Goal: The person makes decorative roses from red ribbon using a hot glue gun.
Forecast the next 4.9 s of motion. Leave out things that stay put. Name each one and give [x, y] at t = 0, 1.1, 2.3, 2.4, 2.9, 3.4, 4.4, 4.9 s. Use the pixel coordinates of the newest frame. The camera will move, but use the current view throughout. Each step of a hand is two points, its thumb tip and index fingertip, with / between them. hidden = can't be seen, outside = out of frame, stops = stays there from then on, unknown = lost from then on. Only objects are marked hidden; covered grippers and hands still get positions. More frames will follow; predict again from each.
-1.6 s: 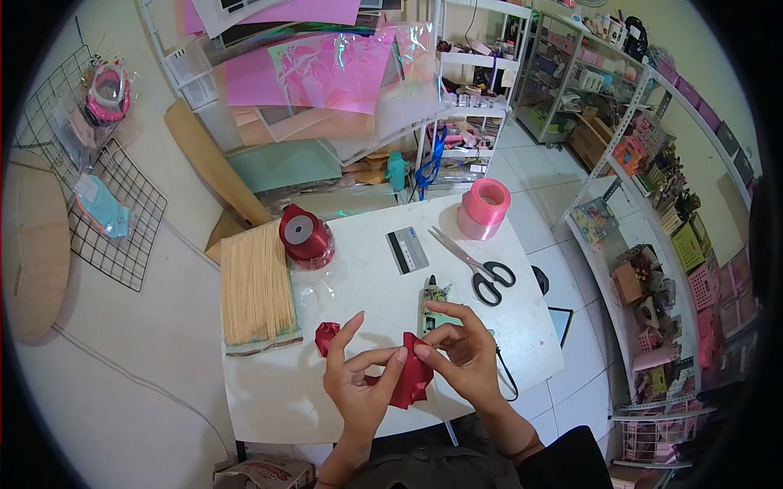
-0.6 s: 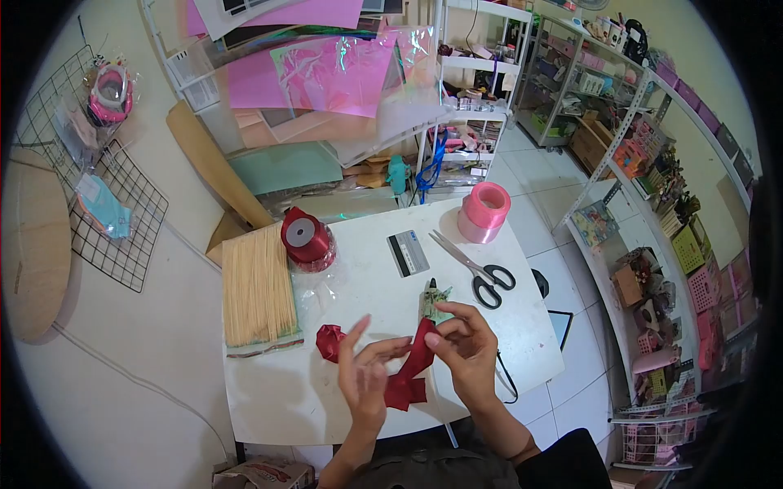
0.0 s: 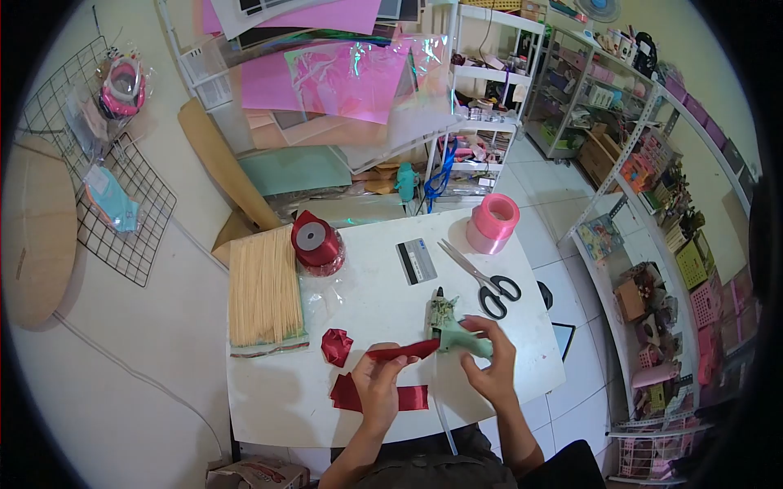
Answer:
green hot glue gun: [450, 330] [501, 328] [461, 352] [461, 352] [462, 351] [468, 347] [460, 362] [467, 352]
folded red ribbon petal: [405, 351] [448, 359] [409, 337] [409, 338] [411, 338] [412, 340] [397, 335] [401, 337]
left hand: [397, 355]/[396, 346] [441, 366]/[438, 352] [400, 346]/[394, 336] [400, 347]/[394, 336] [401, 348]/[395, 337] [400, 349]/[393, 338] [387, 342]/[379, 334] [388, 341]/[380, 332]
right hand: [461, 357]/[471, 315] [455, 364]/[472, 339] [451, 369]/[444, 370] [451, 368]/[444, 371] [448, 368]/[447, 372] [449, 366]/[450, 370] [449, 378]/[450, 383] [451, 369]/[459, 376]

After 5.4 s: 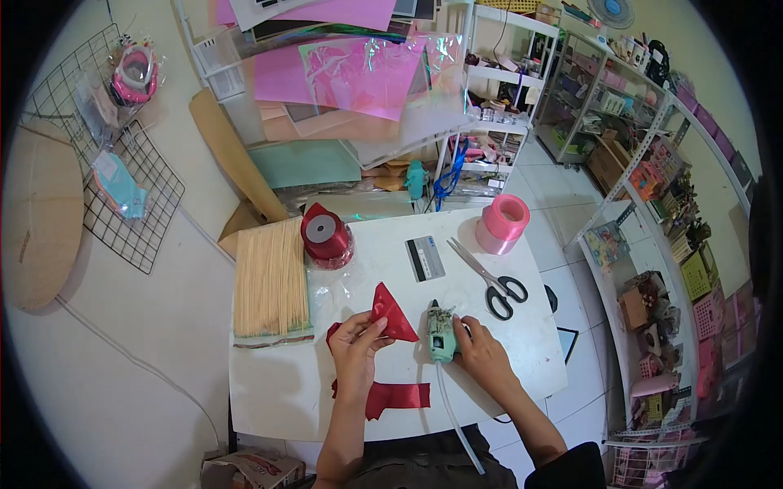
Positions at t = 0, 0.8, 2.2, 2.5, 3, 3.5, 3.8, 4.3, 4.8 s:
folded red ribbon petal: [391, 315] [431, 345] [436, 350] stops
left hand: [380, 322]/[376, 312] [417, 348]/[417, 333] [434, 374]/[425, 344] [431, 373]/[422, 342] [430, 373]/[421, 342] [431, 371]/[421, 342] [429, 367]/[418, 338] [432, 369]/[423, 337] [437, 369]/[425, 335]
right hand: [453, 355]/[460, 319] [443, 385]/[446, 374] [441, 371]/[452, 358] [438, 373]/[468, 341] [439, 370]/[467, 338] [438, 369]/[467, 337] [453, 365]/[475, 322] [443, 367]/[462, 322] [444, 370]/[465, 324]

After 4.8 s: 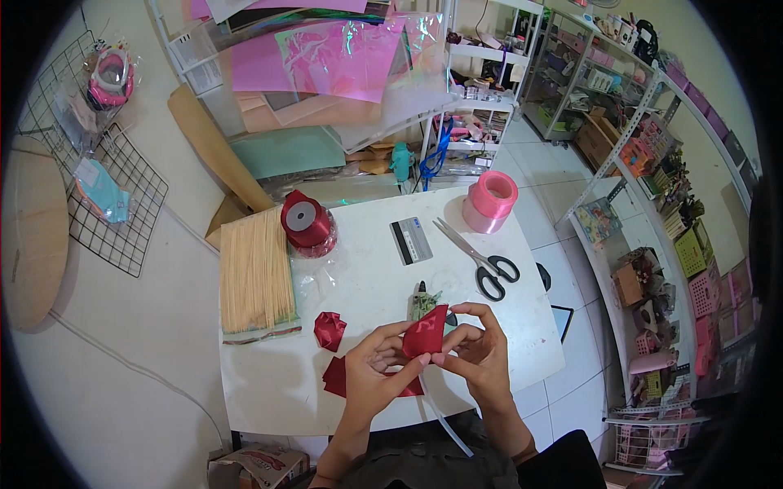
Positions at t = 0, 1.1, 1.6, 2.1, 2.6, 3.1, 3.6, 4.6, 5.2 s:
folded red ribbon petal: [426, 334] [421, 337] [427, 334] [433, 341] [418, 334] [425, 411] [430, 346] [426, 355] [424, 355]
left hand: [426, 357]/[412, 321] [422, 354]/[405, 324] [408, 349]/[389, 322] [412, 350]/[392, 318] [405, 334]/[389, 310] [421, 402]/[450, 353] [419, 360]/[394, 313] [412, 360]/[366, 316] [411, 362]/[365, 316]
right hand: [434, 358]/[453, 308] [430, 359]/[429, 344] [431, 354]/[429, 343] [426, 361]/[430, 359] [420, 386]/[415, 348] [457, 387]/[454, 378] [455, 379]/[451, 376] [432, 380]/[435, 369] [428, 374]/[441, 351]

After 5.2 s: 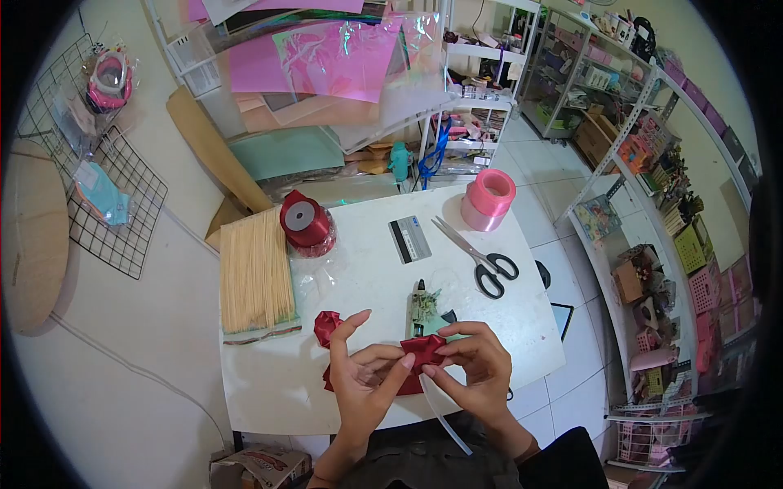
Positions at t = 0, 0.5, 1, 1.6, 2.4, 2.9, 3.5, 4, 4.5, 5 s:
folded red ribbon petal: [423, 352] [428, 345] [426, 346] [418, 333] [399, 313] [399, 316] [401, 318] [387, 321] [326, 327] [326, 327]
left hand: [410, 360]/[364, 314] [418, 365]/[361, 307] [418, 364]/[359, 307] [416, 345]/[368, 302] [399, 327]/[354, 302] [402, 329]/[360, 299] [406, 333]/[367, 302] [347, 362]/[324, 335] [339, 383]/[312, 371] [354, 383]/[324, 371]
right hand: [427, 372]/[440, 349] [433, 365]/[467, 309] [430, 364]/[457, 308] [426, 358]/[452, 297] [411, 328]/[433, 282] [412, 334]/[432, 287] [415, 335]/[436, 288] [408, 322]/[395, 272] [344, 319]/[309, 291] [446, 354]/[456, 314]

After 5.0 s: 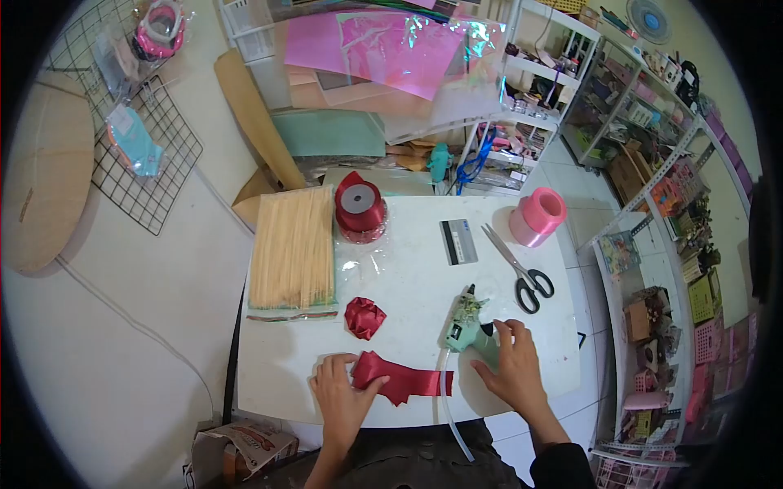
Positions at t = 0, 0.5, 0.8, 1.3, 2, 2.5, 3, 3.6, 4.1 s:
green hot glue gun: [470, 330] [491, 318] [555, 319] [541, 321] [514, 353] [514, 354] [515, 354] [527, 340] [506, 370]
red ribbon strip: [380, 375] [388, 374] [459, 338] [476, 357] [460, 333] [463, 336] [462, 338] [456, 333] [443, 310]
left hand: [384, 378]/[357, 362] [350, 355]/[348, 344] [443, 337]/[439, 330] [470, 360]/[469, 350] [447, 348]/[447, 319] [449, 347]/[453, 321] [447, 349]/[451, 323] [443, 345]/[440, 312] [434, 332]/[416, 290]
right hand: [482, 360]/[500, 323] [500, 345]/[509, 312] [505, 350]/[521, 319] [491, 358]/[507, 327] [506, 376]/[482, 356] [500, 376]/[483, 370] [502, 376]/[484, 370] [514, 355]/[498, 353] [494, 393]/[475, 380]

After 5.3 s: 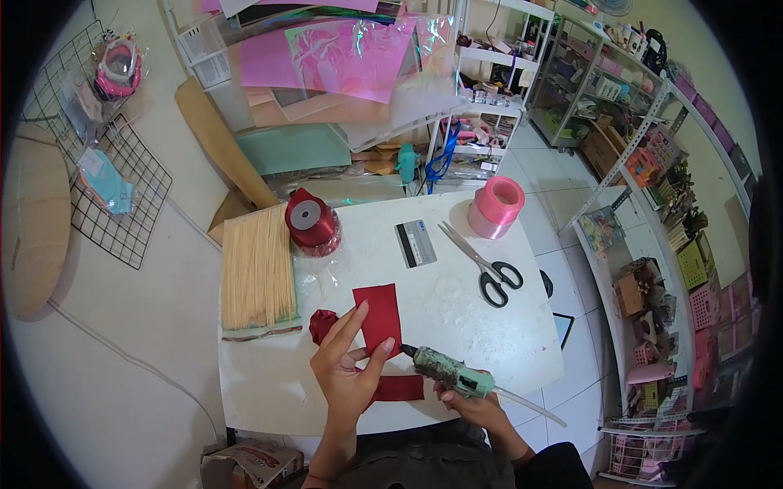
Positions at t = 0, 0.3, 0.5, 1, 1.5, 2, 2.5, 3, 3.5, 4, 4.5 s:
green hot glue gun: [451, 373] [450, 374] [451, 374] [454, 337] [430, 319] [448, 319] stops
red ribbon strip: [379, 319] [377, 316] [378, 317] [368, 313] [379, 339] [422, 360] [418, 372] [416, 380] stops
left hand: [387, 343]/[363, 303] [388, 338]/[363, 300] [387, 337]/[363, 300] [375, 331]/[352, 295] [372, 339]/[361, 312] [412, 356]/[408, 335] [402, 357]/[377, 324] [398, 361]/[363, 325] [397, 361]/[369, 331] [398, 366]/[397, 353] [401, 368]/[402, 355]
right hand: [434, 394]/[436, 390] [433, 396]/[437, 387] [434, 397]/[438, 385] [458, 360]/[466, 327] [452, 343]/[455, 309] [440, 352]/[445, 331] [439, 365]/[435, 349] [439, 382]/[430, 358] [442, 380]/[429, 359] [437, 382]/[424, 368] [438, 384]/[429, 367]

